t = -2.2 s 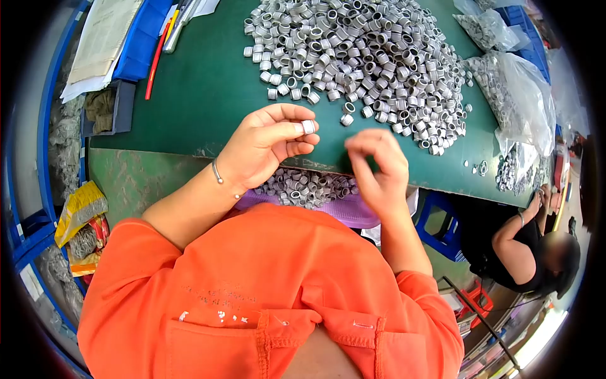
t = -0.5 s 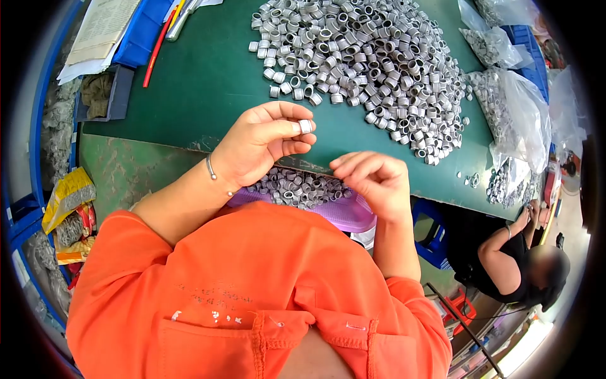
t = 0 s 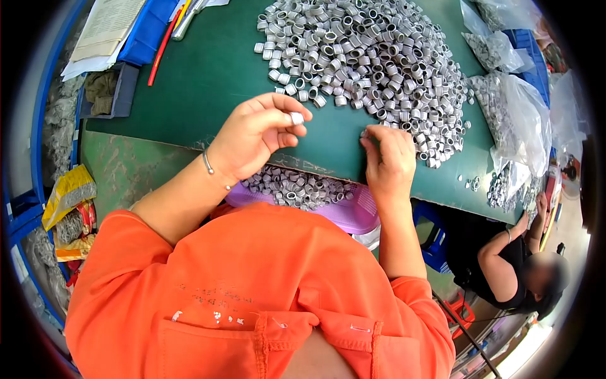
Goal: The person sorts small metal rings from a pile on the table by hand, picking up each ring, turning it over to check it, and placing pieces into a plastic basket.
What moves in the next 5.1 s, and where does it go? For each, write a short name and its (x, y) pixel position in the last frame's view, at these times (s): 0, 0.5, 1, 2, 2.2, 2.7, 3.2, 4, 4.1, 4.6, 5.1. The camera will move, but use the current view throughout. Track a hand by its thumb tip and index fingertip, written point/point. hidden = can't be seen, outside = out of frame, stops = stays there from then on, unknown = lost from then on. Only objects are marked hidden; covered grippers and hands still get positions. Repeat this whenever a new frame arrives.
small silver metal ring: (296, 118) (264, 108) (272, 112) (286, 121) (280, 118) (280, 119) (281, 120) (281, 120) (280, 120) (280, 121) (303, 149)
small silver metal ring: (365, 135) (348, 175) hidden hidden hidden hidden hidden hidden hidden hidden hidden
small silver metal ring: hidden hidden hidden (367, 137) (367, 137) (367, 137) (374, 154) hidden hidden hidden hidden
small silver metal ring: hidden hidden hidden (346, 143) (346, 143) (346, 143) (346, 143) (364, 156) (365, 167) hidden hidden
small silver metal ring: hidden hidden hidden (352, 125) (352, 125) (352, 125) (352, 125) (352, 125) (352, 125) (356, 129) (339, 149)
left hand: (287, 114)/(298, 107) (260, 92)/(274, 93) (273, 97)/(292, 78) (299, 118)/(310, 106) (294, 116)/(304, 105) (296, 115)/(306, 104) (296, 117)/(306, 108) (296, 118)/(307, 108) (296, 118)/(306, 109) (295, 117)/(305, 109) (333, 158)/(334, 143)
right hand: (369, 139)/(372, 126) (355, 178)/(349, 167) (304, 122)/(297, 97) (371, 162)/(373, 145) (380, 162)/(376, 146) (361, 194)/(358, 193) (376, 162)/(376, 142) (365, 160)/(364, 143) (367, 165)/(368, 157) (353, 136)/(356, 120) (342, 158)/(350, 133)

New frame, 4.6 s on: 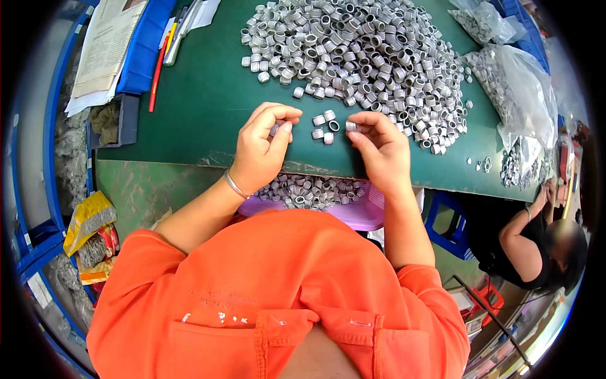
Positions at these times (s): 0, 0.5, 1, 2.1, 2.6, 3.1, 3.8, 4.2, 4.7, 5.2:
small silver metal ring: (275, 130) (299, 154) (290, 149) (284, 162) hidden hidden (279, 154) (279, 153) hidden hidden
small silver metal ring: (351, 126) (334, 149) (325, 145) (320, 160) (320, 154) (323, 153) (313, 152) (313, 150) (311, 139) (307, 139)
small silver metal ring: (329, 116) (329, 116) (329, 116) (340, 182) hidden hidden hidden hidden hidden hidden
small silver metal ring: (333, 125) (333, 125) (350, 135) hidden hidden hidden hidden hidden hidden hidden
small silver metal ring: (329, 138) (329, 138) (329, 138) (329, 138) (331, 140) (341, 147) (349, 177) hidden hidden hidden
small silver metal ring: hidden (337, 109) (337, 109) (337, 109) (337, 109) (337, 109) (337, 109) (337, 109) (351, 153) (339, 182)
left hand: (289, 123)/(296, 114) (329, 159)/(329, 144) (319, 149)/(321, 142) (312, 164)/(318, 155) (310, 154)/(315, 147) (314, 154)/(318, 148) (307, 163)/(312, 146) (308, 160)/(313, 142) (303, 145)/(312, 137) (300, 144)/(308, 134)
right hand: (349, 134)/(350, 118) (339, 157)/(342, 131) (360, 140)/(349, 128) (353, 186)/(348, 180) (336, 149)/(342, 140) (342, 156)/(340, 137) (353, 183)/(352, 172) (359, 147)/(348, 136) (356, 155)/(351, 142) (353, 181)/(344, 176)

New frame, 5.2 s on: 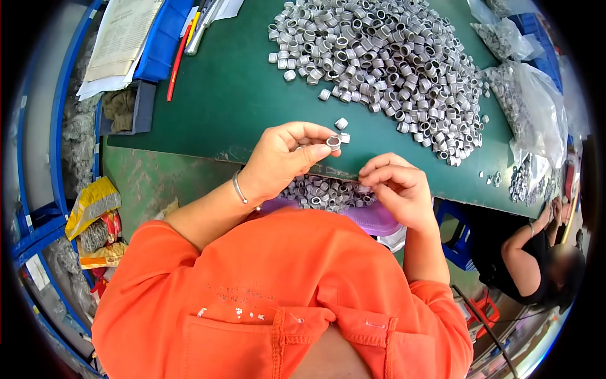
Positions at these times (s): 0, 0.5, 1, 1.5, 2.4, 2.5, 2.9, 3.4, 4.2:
small silver metal ring: (333, 142) (337, 146) (339, 159) (330, 149) (331, 159) (329, 160) (327, 162) (329, 167) hidden
small silver metal ring: (345, 137) (354, 142) (357, 172) hidden hidden hidden hidden hidden hidden
small silver metal ring: hidden hidden hidden hidden hidden hidden hidden (371, 141) (383, 156)
left hand: (326, 147)/(334, 138) (328, 151)/(337, 144) (332, 161)/(338, 150) (323, 156)/(328, 145) (326, 169)/(329, 152) (327, 171)/(327, 154) (331, 171)/(324, 156) (339, 176)/(324, 161) (358, 157)/(362, 147)
right hand: (374, 187)/(366, 182) (353, 154)/(359, 136) (362, 177)/(364, 162) (346, 138)/(342, 121) (366, 154)/(350, 141) (353, 119)/(339, 100) (353, 131)/(346, 112) (369, 147)/(369, 131) (380, 161)/(390, 152)

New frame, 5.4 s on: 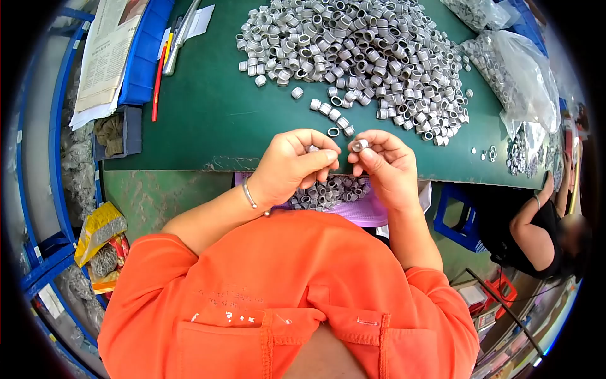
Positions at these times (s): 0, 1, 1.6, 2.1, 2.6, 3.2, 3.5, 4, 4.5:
small silver metal ring: (348, 131) (355, 154) hidden hidden hidden hidden hidden hidden hidden
small silver metal ring: (333, 132) (333, 132) (339, 144) hidden hidden hidden hidden hidden hidden
small silver metal ring: (334, 115) (334, 115) (334, 115) (334, 115) (334, 115) (335, 136) (352, 143) hidden hidden
small silver metal ring: (325, 109) (325, 109) (325, 109) (325, 109) (325, 109) (325, 109) (325, 109) (332, 125) (322, 150)
left hand: (332, 151)/(333, 152) (340, 168)/(336, 162) (316, 166)/(313, 156) (296, 185)/(299, 172) (317, 160)/(316, 156) (295, 160)/(294, 157) (321, 164)/(317, 157) (311, 174)/(304, 168) (327, 155)/(324, 143)
right hand: (363, 148)/(357, 134) (358, 152)/(360, 145) (340, 153)/(340, 135) (347, 128)/(348, 117) (335, 157)/(329, 152) (335, 141)/(341, 119) (354, 143)/(349, 134) (342, 129)/(339, 118) (337, 143)/(336, 136)

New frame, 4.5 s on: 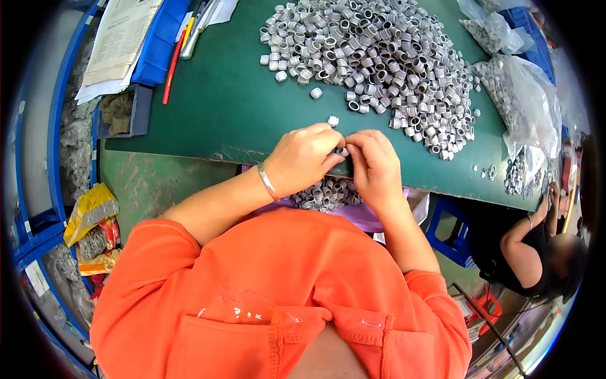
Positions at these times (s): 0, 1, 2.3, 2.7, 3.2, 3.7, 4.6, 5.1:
small silver metal ring: (316, 93) (316, 93) (331, 155) hidden hidden hidden hidden hidden
small silver metal ring: hidden hidden hidden hidden (358, 131) (379, 155) hidden hidden
small silver metal ring: hidden hidden hidden hidden (370, 117) (370, 117) (377, 164) hidden
small silver metal ring: hidden hidden hidden hidden (363, 116) (363, 116) (363, 116) (364, 129)
left hand: (340, 157)/(339, 146) (315, 165)/(312, 152) (321, 152)/(325, 158) (296, 183)/(294, 178) (326, 165)/(323, 163) (331, 165)/(326, 163) (333, 166)/(331, 163) (329, 165)/(326, 162)
right hand: (351, 147)/(351, 139) (332, 143)/(335, 127) (347, 144)/(350, 123) (356, 138)/(345, 122) (359, 135)/(365, 125) (379, 154)/(374, 145) (382, 162)/(374, 155) (362, 133)/(361, 120)

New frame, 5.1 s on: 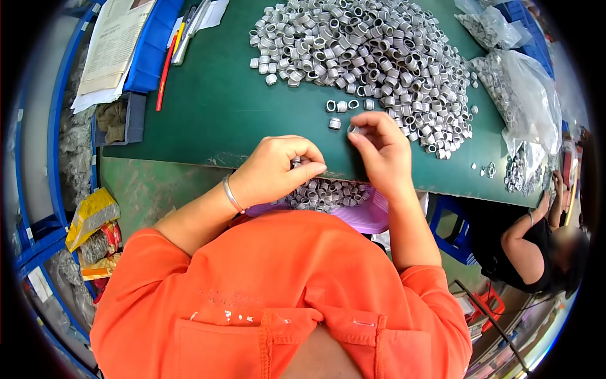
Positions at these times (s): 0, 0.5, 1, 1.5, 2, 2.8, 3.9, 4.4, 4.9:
small silver metal ring: (355, 131) (345, 144) (334, 160) hidden hidden hidden hidden hidden hidden
small silver metal ring: (334, 123) (334, 123) (334, 123) (334, 123) (348, 160) hidden hidden hidden hidden
small silver metal ring: (353, 104) (353, 104) (353, 104) (353, 104) (353, 104) (361, 145) hidden hidden hidden
small silver metal ring: (330, 106) (330, 106) (330, 106) (330, 106) (330, 106) (331, 131) stops
small silver metal ring: (368, 104) (368, 104) (368, 104) (368, 104) (368, 104) (368, 104) (364, 138) (344, 152) (333, 155)
left hand: (321, 168)/(318, 165) (330, 149)/(325, 143) (310, 144)/(309, 141) (314, 148)/(312, 144) (312, 146)/(312, 143) (325, 140)/(328, 122) (320, 137)/(317, 127) (335, 164)/(330, 144) (328, 160)/(328, 150)
right hand: (354, 134)/(353, 121) (362, 145)/(357, 136) (330, 167)/(334, 150) (341, 153)/(345, 138) (354, 162)/(351, 148) (360, 153)/(361, 132) (367, 137)/(363, 125) (351, 153)/(347, 145) (347, 155)/(336, 148)

